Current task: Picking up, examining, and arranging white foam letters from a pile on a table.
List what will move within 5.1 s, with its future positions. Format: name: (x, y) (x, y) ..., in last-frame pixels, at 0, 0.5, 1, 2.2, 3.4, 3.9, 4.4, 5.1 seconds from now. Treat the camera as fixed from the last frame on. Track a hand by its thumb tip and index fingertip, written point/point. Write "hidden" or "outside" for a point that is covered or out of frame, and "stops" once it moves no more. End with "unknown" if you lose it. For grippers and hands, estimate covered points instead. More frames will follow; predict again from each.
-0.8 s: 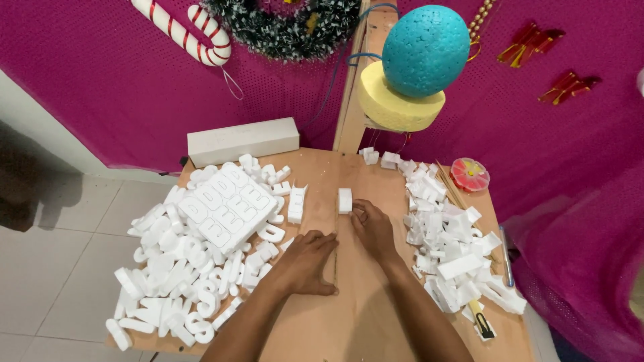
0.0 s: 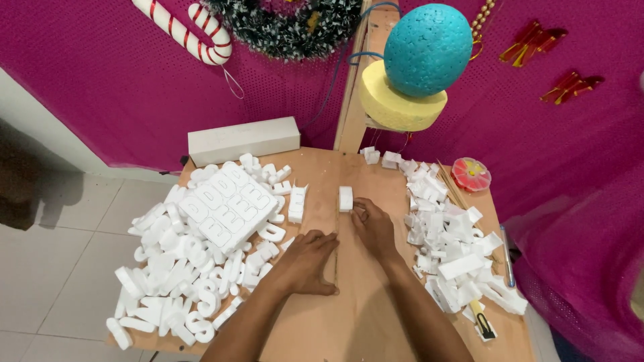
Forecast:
small white foam letter block: (345, 199) (346, 198) (346, 197) (346, 194) (373, 188) (349, 246) (349, 246) (307, 242)
left hand: (333, 295)/(340, 244) (333, 295)/(339, 245) (334, 295)/(338, 245) (333, 294)/(339, 244) (328, 262)/(332, 240) (358, 272)/(347, 231) (351, 265)/(350, 231) (310, 261)/(301, 223)
right hand: (353, 214)/(353, 202) (354, 213)/(355, 202) (353, 212)/(354, 202) (353, 209)/(354, 199) (379, 185)/(380, 178) (360, 243)/(354, 227) (355, 248)/(356, 236) (351, 247)/(352, 234)

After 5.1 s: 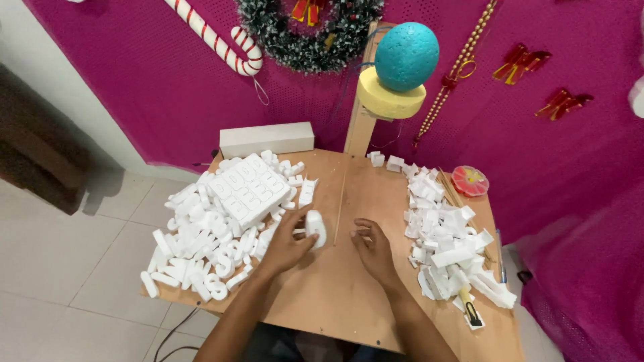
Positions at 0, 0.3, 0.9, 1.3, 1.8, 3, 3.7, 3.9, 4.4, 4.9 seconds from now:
small white foam letter block: (315, 228) (246, 236) stops
white foam block with jagged end: (307, 192) (307, 192) (307, 192) (313, 185) (323, 167) (224, 126) (231, 133) (241, 133) (239, 143) (320, 175)
foam slab with traced letters: (249, 188) (249, 188) (238, 175) (225, 176) stops
small square foam scrap: (298, 230) (298, 230) (298, 230) (298, 230) (298, 230) (298, 230) (336, 238) (397, 236) (398, 242) (398, 242)
thin wooden skewer: (339, 206) (339, 206) (339, 206) (339, 206) (322, 215) (302, 226) (302, 226) (302, 226) (302, 226) hidden
left hand: (316, 239)/(310, 207) (261, 247)/(250, 210) (272, 193)/(262, 176) (314, 204)/(313, 197) (325, 184)/(314, 161) (226, 137)/(222, 134) (229, 141)/(237, 141) (237, 147)/(249, 135) (235, 160)/(242, 142) (322, 187)/(315, 177)
right hand: (353, 233)/(356, 223) (346, 239)/(348, 228) (353, 233)/(353, 229) (352, 237)/(350, 230) (313, 260)/(316, 244) (314, 250)/(309, 246) (339, 244)/(341, 230) (392, 232)/(395, 207) (350, 236)/(346, 228) (368, 231)/(365, 227)

